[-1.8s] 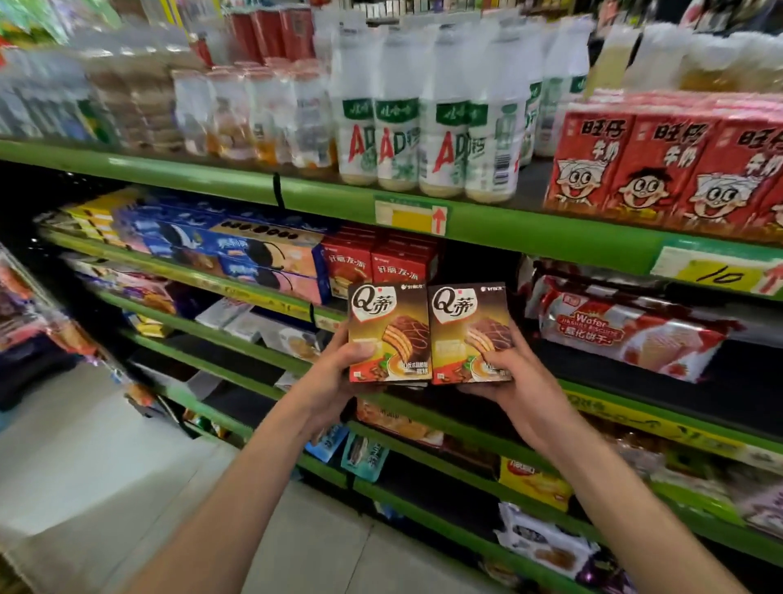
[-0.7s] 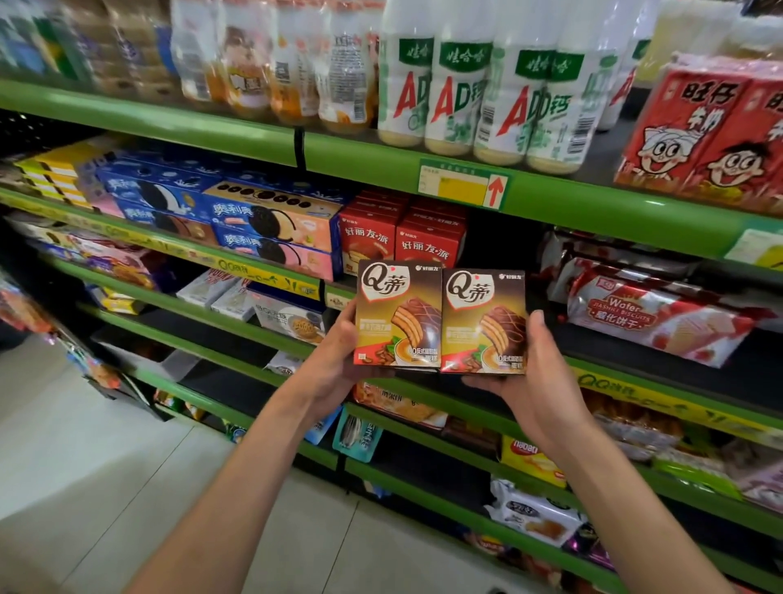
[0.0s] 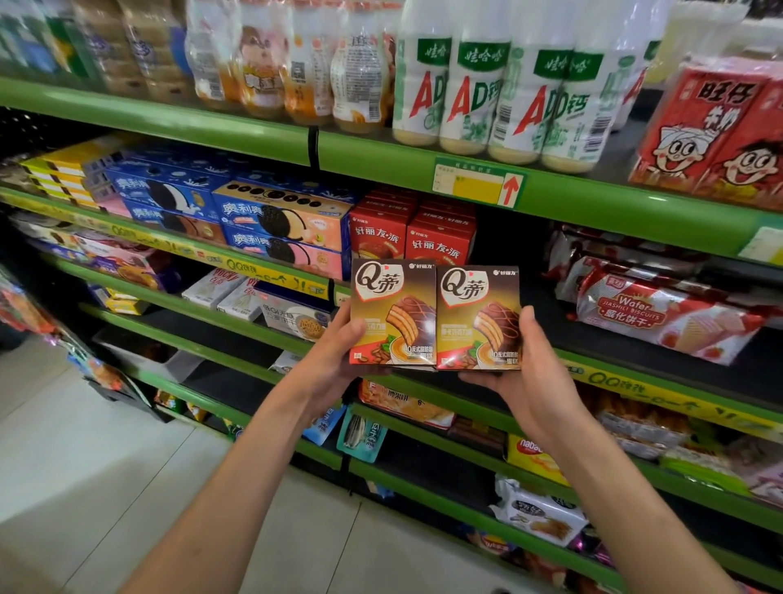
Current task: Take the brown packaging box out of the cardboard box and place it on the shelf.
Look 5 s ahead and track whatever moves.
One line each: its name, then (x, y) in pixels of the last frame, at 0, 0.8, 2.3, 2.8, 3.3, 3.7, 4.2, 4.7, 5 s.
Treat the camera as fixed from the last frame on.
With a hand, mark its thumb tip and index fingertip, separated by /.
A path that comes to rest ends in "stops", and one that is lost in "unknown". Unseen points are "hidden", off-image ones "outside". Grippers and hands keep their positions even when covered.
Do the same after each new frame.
brown Q cake box: (478, 317) (524, 286) (503, 266) stops
brown Q cake box: (393, 312) (390, 314) (506, 366) (522, 351) (519, 349) (516, 347) (517, 353) (521, 355) (523, 357)
brown Q cake box: hidden (434, 329) (420, 340) (430, 338) (436, 337) (434, 336) (438, 342) stops
left hand: (376, 320)/(381, 304) (382, 330)/(387, 317) (399, 350)/(390, 309) (408, 354)/(401, 309) (405, 381)/(413, 308) (404, 376)/(411, 307) (405, 378)/(417, 313) (410, 377)/(421, 315) (418, 369)/(421, 315)
right hand: (522, 309)/(478, 309) (533, 301)/(553, 269) (510, 365)/(499, 349) (542, 357)/(548, 326) (538, 361)/(541, 327) (532, 366)/(539, 325) (532, 374)/(537, 335) (534, 377)/(538, 339) (527, 375)/(540, 339)

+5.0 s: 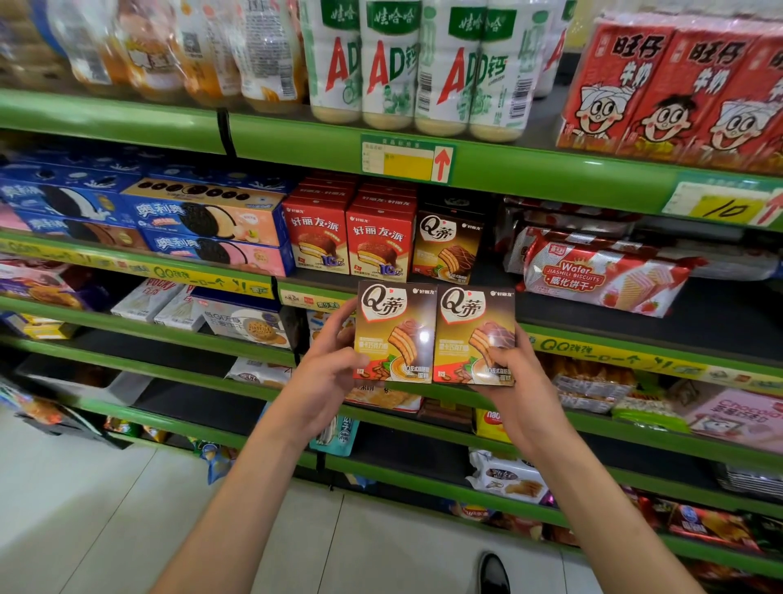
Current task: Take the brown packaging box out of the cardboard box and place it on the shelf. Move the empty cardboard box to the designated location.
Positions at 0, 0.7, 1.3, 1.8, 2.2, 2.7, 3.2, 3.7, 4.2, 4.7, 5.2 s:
brown Q cake box: (475, 334) (455, 266) (460, 220) hidden hidden hidden hidden hidden hidden hidden hidden
brown Q cake box: (395, 332) (374, 324) (452, 274) (463, 265) (457, 259) (450, 230) (448, 225) (446, 227) (447, 230) (447, 230) hidden
left hand: (371, 361)/(369, 305) (371, 341)/(358, 297) (439, 289)/(418, 230) (448, 272)/(429, 228) (452, 290)/(458, 249) (450, 279)/(454, 230) (455, 275)/(455, 228) (445, 268)/(441, 238) (432, 271)/(441, 253) (317, 347)/(325, 342) outside
right hand: (482, 352)/(491, 314) (455, 284)/(485, 240) (486, 276)/(500, 226) (463, 288)/(483, 239) (454, 277)/(475, 228) (453, 242)/(461, 226) (453, 237)/(458, 226) (450, 237)/(462, 221) (465, 261)/(482, 230) (414, 326)/(404, 317) outside

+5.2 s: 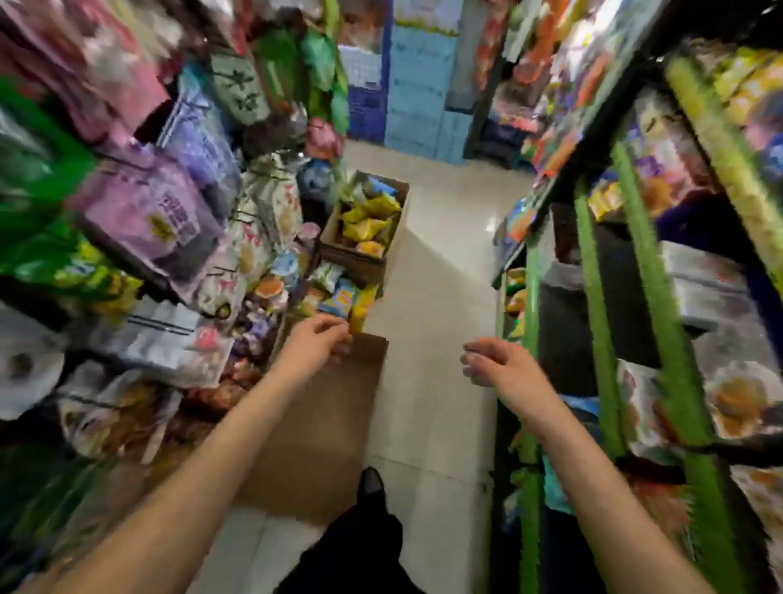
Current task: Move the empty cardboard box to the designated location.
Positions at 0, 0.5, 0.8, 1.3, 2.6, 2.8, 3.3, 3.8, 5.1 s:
empty open cardboard box: (316, 423) (316, 423) (316, 423) (308, 411) (322, 383) (309, 394) (292, 431) outside hidden
left hand: (342, 330)/(346, 330) (221, 400)/(224, 396) (238, 449)/(242, 450) (274, 503)/(264, 527) (266, 567)/(275, 589) outside outside outside unknown
right hand: (469, 362)/(463, 353) (334, 308)/(328, 309) (308, 325)/(307, 327) (338, 331)/(340, 325) (336, 257)/(350, 255) (322, 250)/(337, 250) (261, 266)/(283, 262) (132, 493)/(169, 459) unknown

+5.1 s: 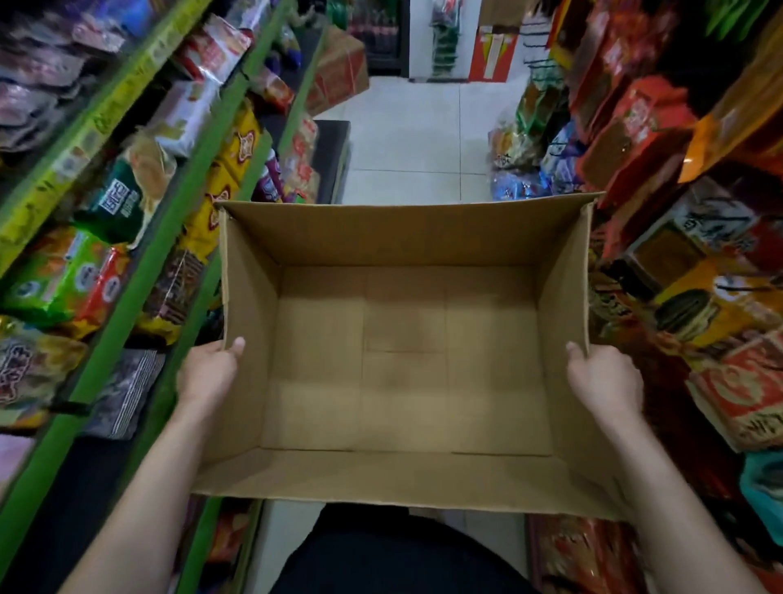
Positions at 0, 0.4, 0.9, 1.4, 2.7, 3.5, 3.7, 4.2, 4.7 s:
empty open cardboard box: (406, 355) (400, 224) (433, 127) (433, 63) outside outside (439, 1) (435, 60) (435, 66)
left hand: (240, 339)/(234, 346) (270, 216)/(265, 228) (326, 117)/(319, 132) (340, 60)/(331, 75) outside outside outside/(384, 9) (395, 58)/(394, 64) (393, 66)/(393, 71)
right hand: (573, 341)/(581, 363) (534, 206)/(542, 230) (539, 113)/(544, 132) (520, 44)/(528, 61) outside outside outside/(492, 6) (479, 64)/(479, 69) (481, 68)/(479, 72)

